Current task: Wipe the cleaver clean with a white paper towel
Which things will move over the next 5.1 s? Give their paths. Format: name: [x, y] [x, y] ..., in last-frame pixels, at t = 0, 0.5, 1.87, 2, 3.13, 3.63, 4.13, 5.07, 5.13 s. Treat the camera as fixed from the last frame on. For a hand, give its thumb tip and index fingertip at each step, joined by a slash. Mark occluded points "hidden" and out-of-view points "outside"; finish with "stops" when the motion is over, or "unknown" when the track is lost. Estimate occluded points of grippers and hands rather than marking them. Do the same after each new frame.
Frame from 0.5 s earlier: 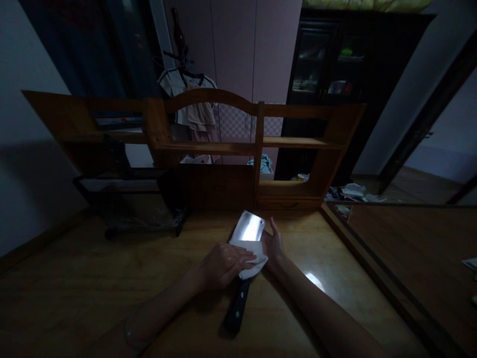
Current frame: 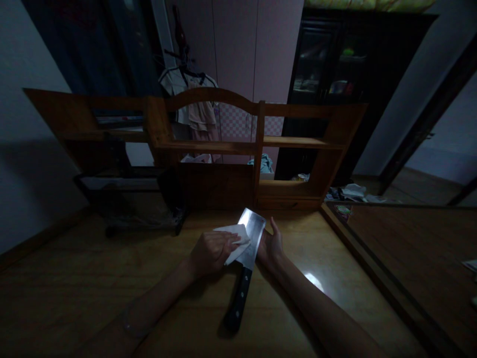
black-handled steel cleaver: [247, 258] [246, 257] [247, 260] [246, 260] [236, 268] [235, 268] [241, 261] [245, 254] [246, 253]
white paper towel: [236, 241] [251, 253] [245, 235] [252, 243] [246, 223] [234, 218] [240, 227] stops
left hand: [231, 246]/[243, 245] [241, 263]/[256, 265] [242, 255]/[254, 244] [246, 259]/[260, 249] [244, 242]/[252, 226] [234, 230]/[239, 216] [242, 242]/[249, 228] [234, 239]/[246, 227] [235, 240]/[248, 230]
right hand: [268, 218]/[252, 218] [267, 218]/[253, 220] [265, 219]/[253, 222] [264, 219]/[255, 226] [250, 223]/[237, 224] [251, 221]/[238, 222] [260, 217]/[244, 221] [269, 215]/[250, 216] [270, 214]/[252, 215]

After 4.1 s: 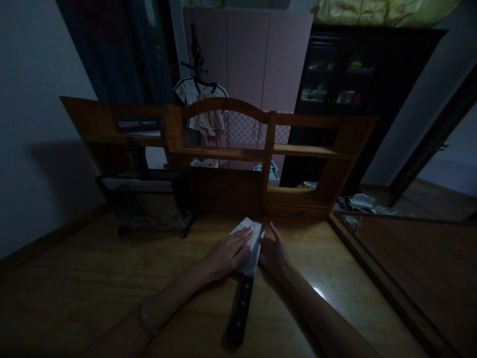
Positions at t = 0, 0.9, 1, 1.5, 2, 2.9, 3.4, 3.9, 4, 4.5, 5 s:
black-handled steel cleaver: [248, 267] [252, 261] [253, 259] [254, 259] [254, 259] [252, 258] [251, 257] [246, 263] stops
white paper towel: [247, 233] [246, 231] [248, 232] [263, 256] [245, 256] [262, 245] [249, 227] [251, 230] [249, 229] [250, 234] [249, 230]
left hand: [250, 248]/[256, 234] [242, 244]/[254, 233] [243, 246]/[256, 236] [257, 270]/[275, 263] [239, 254]/[251, 265] [254, 263]/[269, 251] [246, 246]/[254, 230] [249, 251]/[258, 233] [248, 250]/[256, 231] [250, 254]/[257, 233] [248, 249]/[255, 230]
right hand: [268, 224]/[252, 227] [277, 222]/[258, 222] [279, 221]/[260, 221] unknown

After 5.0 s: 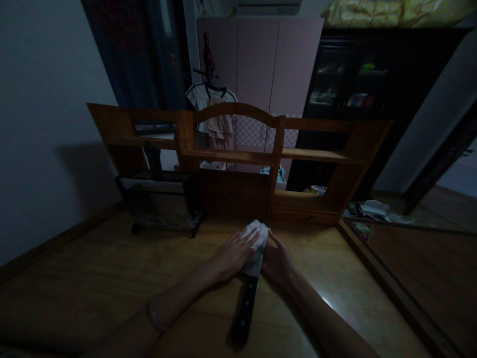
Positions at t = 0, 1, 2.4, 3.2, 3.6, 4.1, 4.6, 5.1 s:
left hand: [255, 252]/[262, 234] [254, 250]/[260, 232] [250, 244]/[255, 229] [251, 244]/[255, 230] [258, 257]/[265, 237] [252, 246]/[253, 230] [257, 255]/[264, 237] [257, 258]/[265, 240]

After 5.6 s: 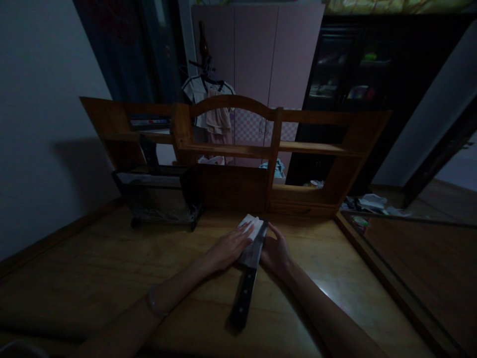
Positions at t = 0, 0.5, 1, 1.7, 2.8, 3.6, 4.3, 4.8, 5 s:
black-handled steel cleaver: [250, 260] [251, 259] [249, 261] [244, 267] stops
white paper towel: [251, 227] [251, 226] [256, 227] [244, 222] [252, 226] [243, 222] [258, 229] [252, 229] [246, 226]
left hand: [251, 241]/[257, 226] [251, 240]/[256, 226] [256, 248]/[262, 229] [248, 237]/[249, 219] [253, 243]/[258, 225] [246, 234]/[249, 223] [255, 247]/[263, 230] [252, 240]/[260, 229] [245, 234]/[252, 227]
right hand: [267, 224]/[254, 226] [267, 224]/[253, 225] [265, 223]/[248, 224] [261, 225]/[245, 228] [261, 224]/[245, 230] stops

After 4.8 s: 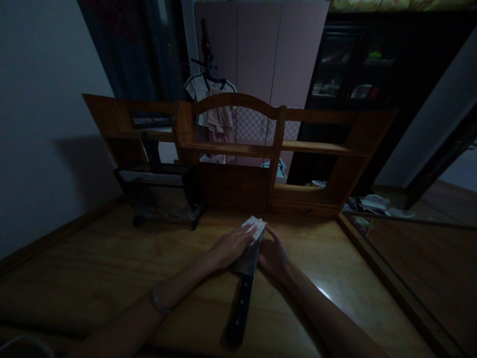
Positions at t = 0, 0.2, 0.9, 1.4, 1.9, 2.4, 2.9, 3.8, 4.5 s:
white paper towel: [254, 229] [247, 225] [257, 229] [259, 232] [253, 224] [246, 222] [258, 229] [261, 236] hidden
left hand: [253, 239]/[262, 228] [247, 233]/[253, 227] [256, 245]/[265, 231] [259, 252]/[269, 235] [255, 239]/[261, 222] [250, 234]/[253, 221] [258, 248]/[266, 233] [258, 249]/[268, 239] unknown

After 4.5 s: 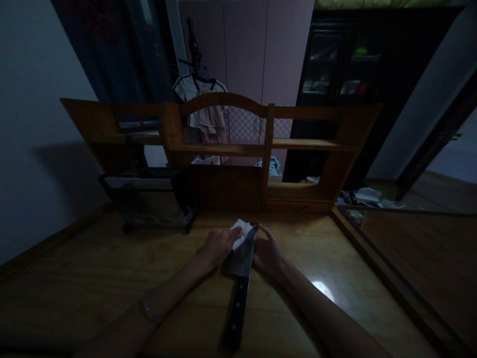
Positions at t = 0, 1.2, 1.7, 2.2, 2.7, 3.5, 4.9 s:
white paper towel: hidden [237, 223] [253, 228] [254, 230] [248, 238] [248, 224] [259, 246]
right hand: [258, 224]/[246, 231] [254, 228]/[242, 235] [254, 228]/[239, 230] [254, 229]/[241, 230] [255, 227]/[245, 232] [254, 227]/[242, 232] [265, 221]/[256, 230]

